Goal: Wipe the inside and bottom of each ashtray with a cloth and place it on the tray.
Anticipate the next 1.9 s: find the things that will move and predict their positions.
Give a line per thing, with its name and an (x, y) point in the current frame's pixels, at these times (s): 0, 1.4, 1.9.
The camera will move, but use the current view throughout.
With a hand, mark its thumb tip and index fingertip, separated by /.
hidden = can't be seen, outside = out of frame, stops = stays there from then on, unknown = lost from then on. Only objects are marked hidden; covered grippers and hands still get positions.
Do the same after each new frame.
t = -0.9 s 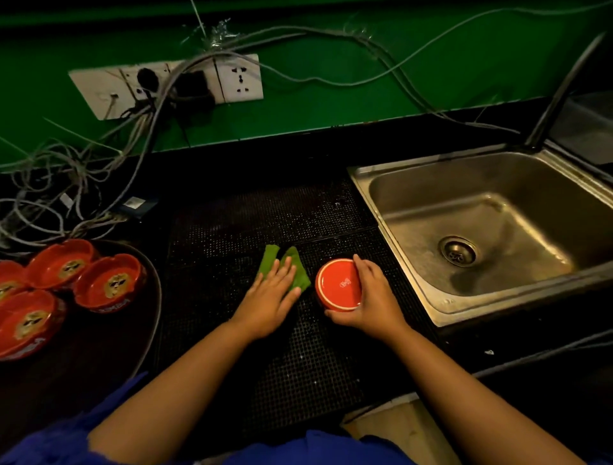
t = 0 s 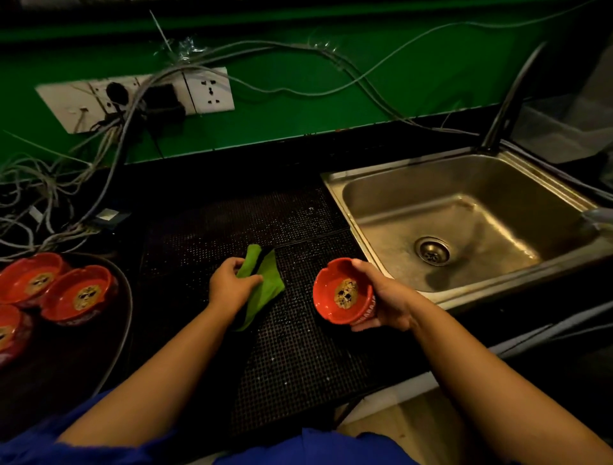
red ashtray: (344, 291) (400, 272) (194, 312)
green cloth: (261, 283) (338, 284) (338, 284)
left hand: (260, 276)/(248, 264) (339, 278)/(311, 244) (109, 373)/(69, 346)
right hand: (353, 262)/(340, 281) (379, 294)/(426, 245) (177, 360)/(211, 263)

